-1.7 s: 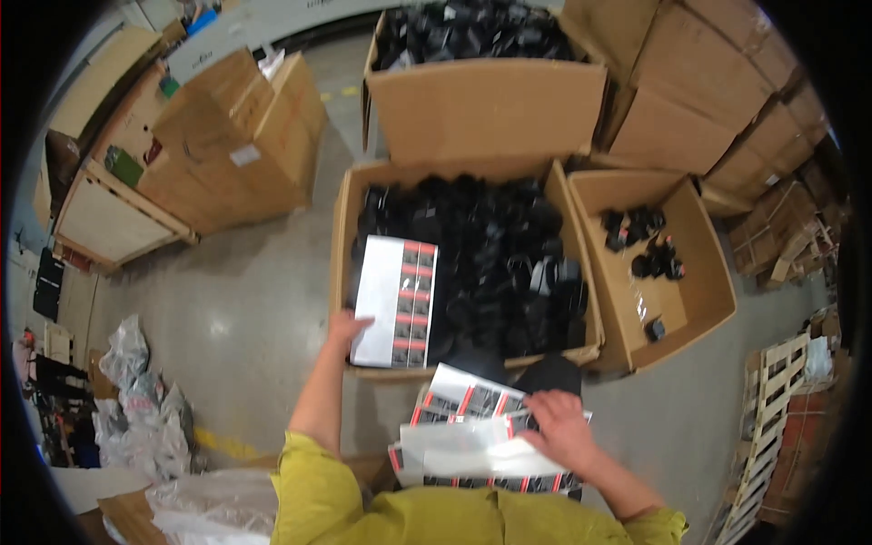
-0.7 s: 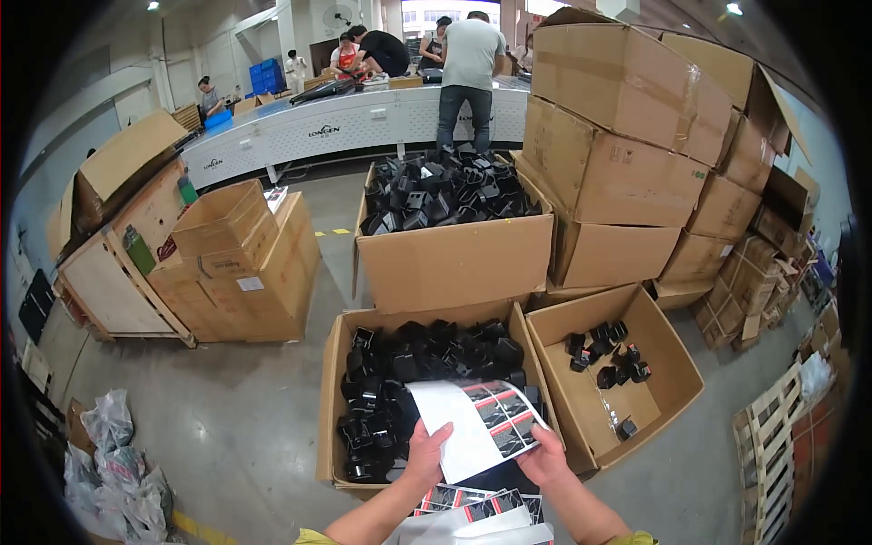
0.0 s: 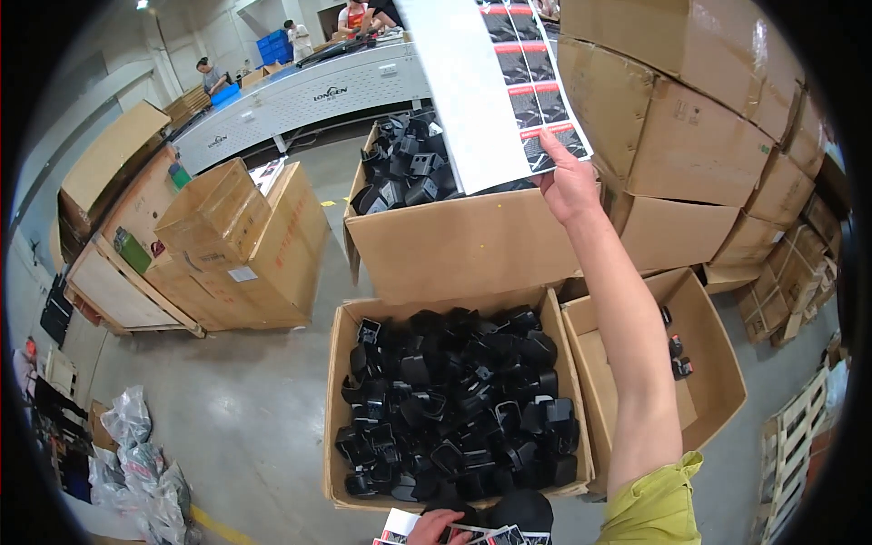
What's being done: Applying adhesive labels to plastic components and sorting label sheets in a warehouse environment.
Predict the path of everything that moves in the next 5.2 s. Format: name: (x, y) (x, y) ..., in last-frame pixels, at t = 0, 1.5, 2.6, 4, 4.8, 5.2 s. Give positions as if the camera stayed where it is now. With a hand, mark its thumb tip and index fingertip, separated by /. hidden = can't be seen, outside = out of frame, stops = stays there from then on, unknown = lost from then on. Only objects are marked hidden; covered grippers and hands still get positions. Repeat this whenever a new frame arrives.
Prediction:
wide label sheet with two columns of labels: (497, 84) (518, 186) (556, 248) (630, 506) outside (707, 384)
stack of red and black label strips: (463, 534) outside outside outside outside outside
left hand: (467, 537)/(460, 517) outside outside/(489, 532) outside/(457, 534) (441, 541)/(442, 528) outside/(450, 535)
right hand: (545, 137)/(540, 126) (567, 396)/(563, 395) (618, 259)/(613, 253) (646, 521)/(647, 513) outside (732, 410)/(734, 394)

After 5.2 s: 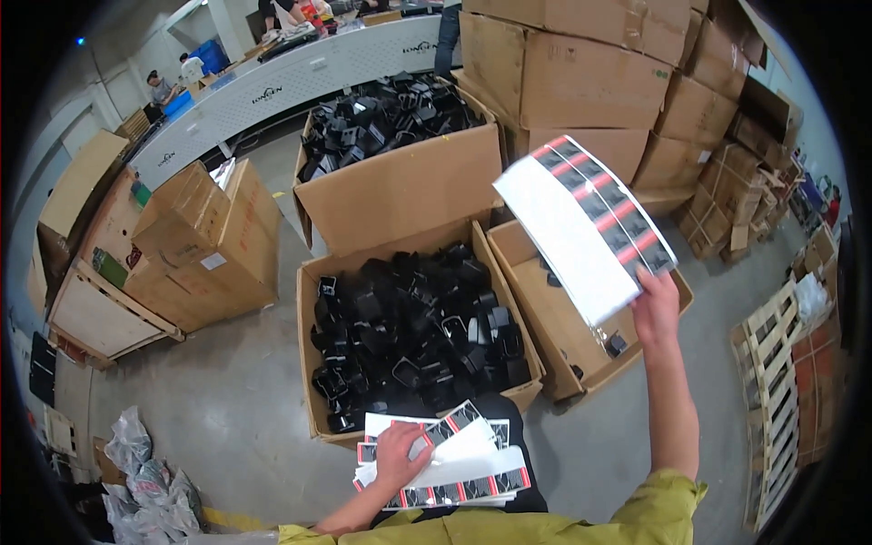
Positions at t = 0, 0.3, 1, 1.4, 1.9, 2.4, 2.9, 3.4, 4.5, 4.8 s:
wide label sheet with two columns of labels: (586, 228) (524, 99) (498, 103) (505, 120) (436, 146) (502, 116) (471, 123) (447, 105) (484, 137) (484, 137)
stack of red and black label strips: (436, 456) (437, 443) (429, 406) (431, 400) (406, 428) (431, 429) (438, 397) hidden (434, 432) (434, 453)
label strip with five labels: (456, 482) (463, 478) hidden hidden hidden hidden hidden hidden (465, 460) (465, 486)
right hand: (644, 268)/(643, 256) (551, 124)/(550, 118) (518, 110)/(516, 109) (528, 139)/(529, 136) (507, 177)/(503, 167) (532, 146)/(533, 145) (502, 146)/(500, 144) (473, 128)/(473, 127) (471, 297)/(470, 302) (479, 442)/(473, 403)

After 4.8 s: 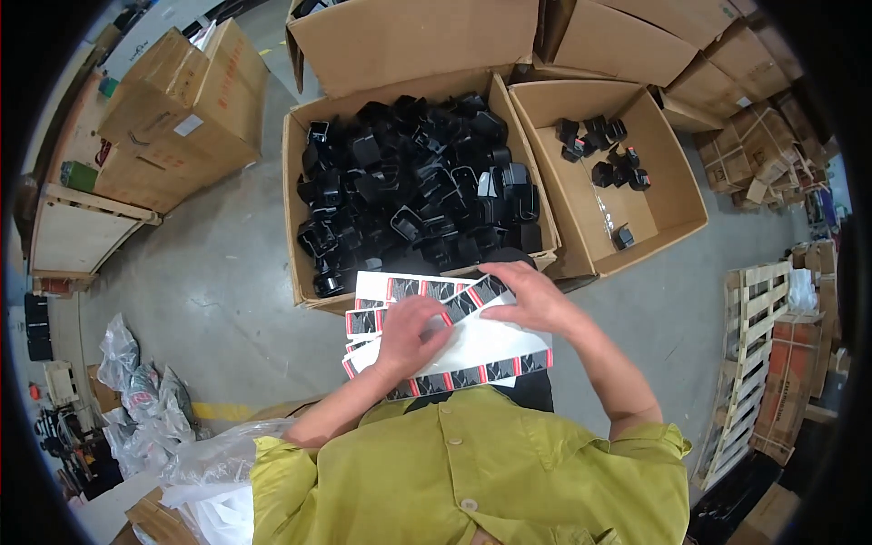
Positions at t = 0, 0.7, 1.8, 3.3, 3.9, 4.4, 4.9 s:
stack of red and black label strips: (443, 327) (442, 353) (421, 349) (423, 430) (423, 430) (434, 367) (442, 361)
label strip with five labels: (470, 368) (458, 384) (449, 372) (473, 333) (421, 332) (317, 391) (352, 412)
backing strip with two labels: hidden hidden (437, 346) hidden hidden (440, 363) (452, 363)
left hand: (446, 336)/(440, 308) (467, 345)/(443, 332) (386, 359)/(381, 335) (399, 339)/(393, 321) (404, 324)/(405, 287) (309, 387)/(312, 359) (353, 422)/(355, 403)
right hand: (490, 315)/(486, 268) (487, 214)/(495, 199) (476, 382)/(466, 350) (497, 337)/(488, 328) (480, 343)/(469, 334) (509, 352)/(495, 314) (517, 359)/(510, 344)

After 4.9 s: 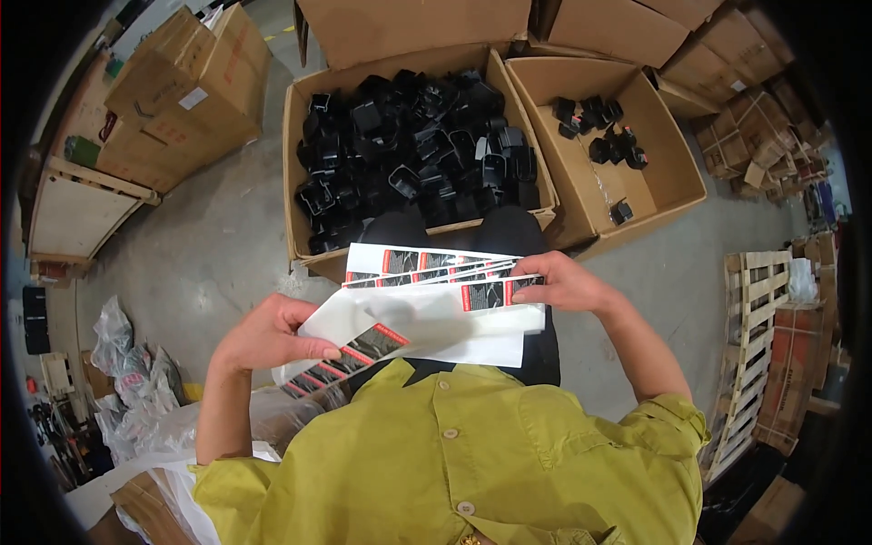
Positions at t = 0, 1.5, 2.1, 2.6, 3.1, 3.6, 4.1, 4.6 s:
label strip with five labels: (338, 347) (364, 286) (403, 362) (442, 364) (425, 356) (390, 346) (412, 378) (404, 385)
backing strip with two labels: (450, 307) (442, 277) (437, 306) (440, 313) (427, 345) (381, 340) (410, 372) (409, 379)
folded label strip with five labels: hidden hidden hidden hidden (439, 297) (439, 302) (432, 358) (424, 335)
left hand: (337, 358)/(342, 339) (364, 278)/(364, 265) (436, 394)/(434, 385) (452, 366)/(454, 353) (443, 386)/(464, 380) (446, 374)/(448, 365) (426, 406)/(438, 393) (420, 416)/(437, 403)
right hand: (519, 302)/(511, 287) (495, 285)/(489, 266) (519, 358)/(529, 329) (526, 316)/(533, 304) (542, 355)/(543, 343) (528, 328)/(537, 316) (530, 373)/(528, 351) (490, 366)/(487, 348)

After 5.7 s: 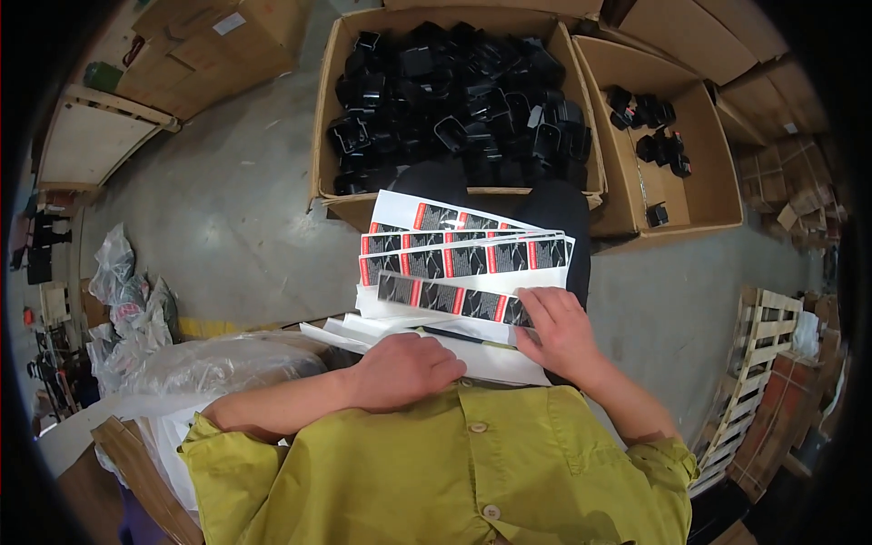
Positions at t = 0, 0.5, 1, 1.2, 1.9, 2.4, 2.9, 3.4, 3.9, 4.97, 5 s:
label strip with five labels: (416, 354) (450, 320) stops
folded label strip with five labels: (456, 301) (591, 215) (549, 194) (539, 197) (565, 211) (599, 191) (575, 239) (566, 239) (562, 244) (555, 238) (555, 240)
left hand: (439, 380)/(455, 368) (530, 263)/(537, 222) (553, 227)/(547, 232) (556, 233)/(547, 231) (547, 215)/(541, 186) (578, 238)/(581, 213) (592, 261)/(586, 200) (583, 258)/(573, 197) (580, 266)/(566, 197) (541, 255)/(570, 187) (541, 272)/(567, 202)
right hand: (526, 330)/(527, 294) (631, 274)/(583, 277) (569, 265)/(591, 230) (549, 265)/(557, 231) (563, 244)/(565, 252) (594, 222)/(591, 200) (604, 230)/(590, 210) (592, 235)/(581, 227) (582, 243)/(574, 238) (613, 215)/(603, 213) (618, 212)/(608, 210)

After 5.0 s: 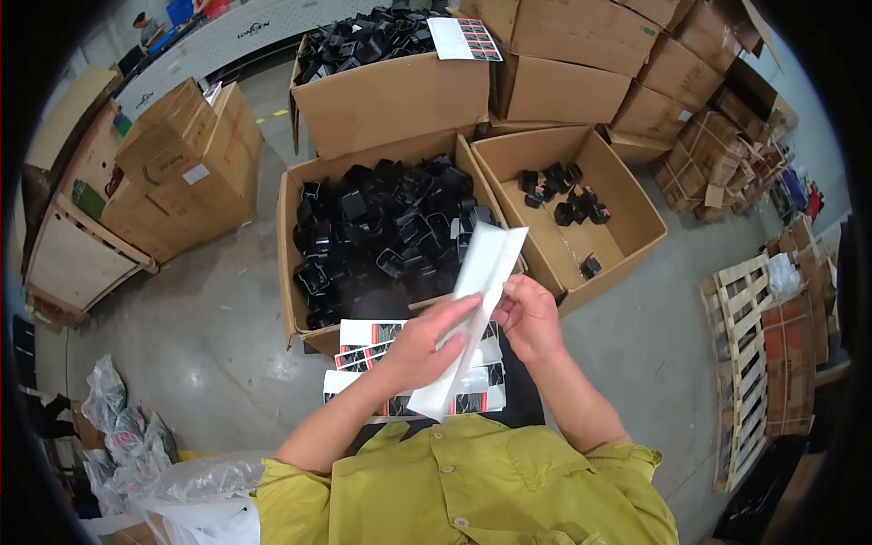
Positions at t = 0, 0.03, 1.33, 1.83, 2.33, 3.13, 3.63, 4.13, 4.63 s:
stack of red and black label strips: (402, 357) (402, 357) (402, 357) (402, 357) (402, 357) (402, 357) (402, 357) (423, 356) (427, 358)
folded label strip with five labels: (470, 316) (470, 318) (433, 346) (411, 352) (424, 399) (447, 362) (433, 381) (507, 297) hidden
left hand: (461, 331)/(465, 277) (462, 342)/(467, 288) (369, 341)/(370, 332) (332, 357)/(332, 353) (335, 397)/(313, 368) (329, 334)/(306, 300) (412, 353)/(405, 324) (440, 402)/(450, 371) (444, 404)/(454, 383)
right hand: (509, 285)/(501, 286) (512, 281)/(504, 282) (459, 349)/(460, 345) (514, 358)/(513, 348) (501, 405)/(508, 399) (536, 347)/(540, 341) (500, 383)/(497, 368) (572, 343)/(573, 335) unknown

